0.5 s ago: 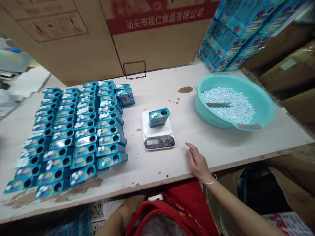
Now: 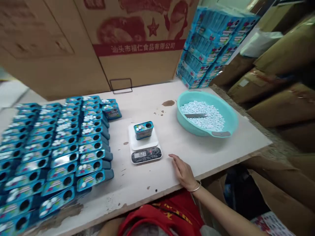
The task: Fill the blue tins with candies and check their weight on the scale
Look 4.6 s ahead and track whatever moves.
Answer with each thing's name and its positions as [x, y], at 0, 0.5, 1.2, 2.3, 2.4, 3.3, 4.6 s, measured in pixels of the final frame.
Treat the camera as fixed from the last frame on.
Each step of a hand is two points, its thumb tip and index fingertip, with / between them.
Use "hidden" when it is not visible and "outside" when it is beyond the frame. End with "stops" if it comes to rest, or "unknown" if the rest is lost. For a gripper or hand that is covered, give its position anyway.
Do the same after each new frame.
blue candy tin: [144, 130] [144, 130] [144, 130] [191, 105] [188, 106] [166, 111] [144, 129]
handful of pale blue candies: hidden hidden hidden hidden hidden [180, 116] [172, 163]
teal basin of candies: [206, 115] [206, 115] [211, 127] [208, 125] stops
right hand: [174, 163]/[168, 157] [162, 125]/[167, 113] [192, 145]/[190, 143] [197, 106]/[199, 105] unknown

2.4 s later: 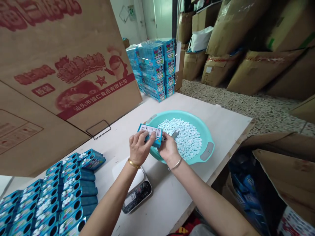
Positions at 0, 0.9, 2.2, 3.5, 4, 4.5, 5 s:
blue candy tin: [151, 134] [133, 149] [123, 174] stops
handful of pale blue candies: hidden [149, 147] [161, 200] [153, 188] [160, 198] [147, 196] [147, 200]
left hand: [150, 138]/[155, 134] [133, 155]/[129, 148] [162, 211]/[164, 212] [106, 176]/[107, 172] [105, 184]/[107, 179] [126, 184]/[125, 172] [142, 203]/[146, 201]

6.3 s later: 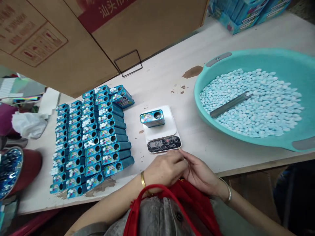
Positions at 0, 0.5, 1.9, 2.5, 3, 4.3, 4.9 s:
blue candy tin: [123, 99] [123, 99] [119, 97] [158, 121] [155, 120] stops
handful of pale blue candies: hidden hidden hidden [186, 169] [189, 166] [169, 147] [192, 149]
left hand: [185, 169]/[184, 171] [189, 177]/[184, 177] [122, 97]/[118, 93] [158, 122]/[155, 122] [131, 118]/[130, 113] [149, 124]/[151, 123] [139, 114]/[140, 110]
right hand: [178, 151]/[173, 151] [179, 159]/[175, 159] unknown

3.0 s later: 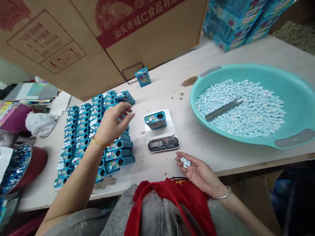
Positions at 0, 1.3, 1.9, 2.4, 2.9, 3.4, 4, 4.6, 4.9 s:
blue candy tin: [156, 121] [156, 121] [156, 121] [156, 121] [162, 123] [155, 115] [157, 117] [142, 80] [144, 80]
handful of pale blue candies: [186, 162] [167, 143] [188, 146] [185, 148] [172, 135] [172, 131] [171, 130] [177, 130] [175, 135]
left hand: [136, 115]/[134, 111] [150, 122]/[152, 121] [142, 113]/[143, 110] [150, 121]/[149, 114] [158, 126]/[159, 119] [153, 124]/[159, 121] [154, 122]/[157, 115] [140, 82]/[137, 76] [129, 100]/[127, 85]
right hand: [183, 155]/[179, 152] [166, 136]/[160, 137] [184, 139]/[181, 137] [182, 140]/[179, 137] [170, 125]/[166, 126] [169, 123]/[165, 124] [167, 123]/[164, 123] [175, 122]/[171, 123] [172, 127]/[168, 128]

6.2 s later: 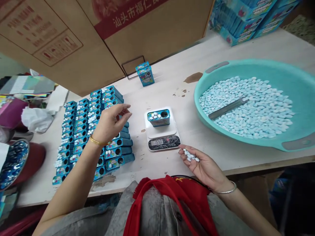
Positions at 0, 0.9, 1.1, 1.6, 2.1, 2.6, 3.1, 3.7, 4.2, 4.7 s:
blue candy tin: [159, 117] [159, 117] [159, 117] [159, 117] [159, 117] [162, 111] [146, 78] [142, 82] stops
blue candy tin: [120, 162] [120, 162] [120, 162] [120, 162] [120, 162] [120, 162] [120, 162] [122, 165] [152, 131] [152, 118]
handful of pale blue candies: [190, 155] [172, 142] [172, 141] [178, 140] [178, 141] [177, 139] [179, 135] [175, 154] [192, 170] hidden
left hand: [131, 114]/[132, 108] [158, 117]/[158, 114] [162, 116]/[160, 116] [155, 136]/[153, 113] [165, 126]/[166, 104] [159, 115]/[164, 100] [146, 78]/[146, 72] [121, 175]/[119, 166] [151, 136]/[148, 135] [144, 124]/[142, 111]
right hand: [187, 149]/[182, 145] [170, 135]/[164, 135] [169, 132]/[164, 134] [174, 132]/[169, 133] [176, 132]/[171, 134] [173, 131]/[169, 132] [175, 127]/[172, 128] [171, 147]/[168, 144] [187, 162]/[182, 160] [203, 127]/[199, 129]

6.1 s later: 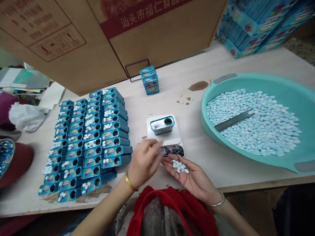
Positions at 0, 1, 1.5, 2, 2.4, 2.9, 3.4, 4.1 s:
blue candy tin: [162, 125] [154, 89] [153, 91] stops
blue candy tin: [116, 161] [116, 161] [116, 161] [134, 157] [167, 125] [163, 125] stops
handful of pale blue candies: [180, 167] [187, 154] [184, 162] [183, 181] [195, 179] [194, 180] [191, 175] [172, 152]
left hand: [164, 154]/[166, 142] [155, 92]/[154, 85] [130, 134]/[128, 128] [132, 165]/[129, 165] [167, 128]/[165, 126] [191, 184]/[191, 179] [189, 179]/[186, 179] [161, 129]/[159, 130]
right hand: [177, 156]/[171, 155] [186, 144]/[176, 145] [182, 152]/[174, 152] [180, 168]/[171, 170] [192, 165]/[182, 165] [185, 163]/[181, 162] [181, 162]/[177, 160] [171, 142]/[162, 143]

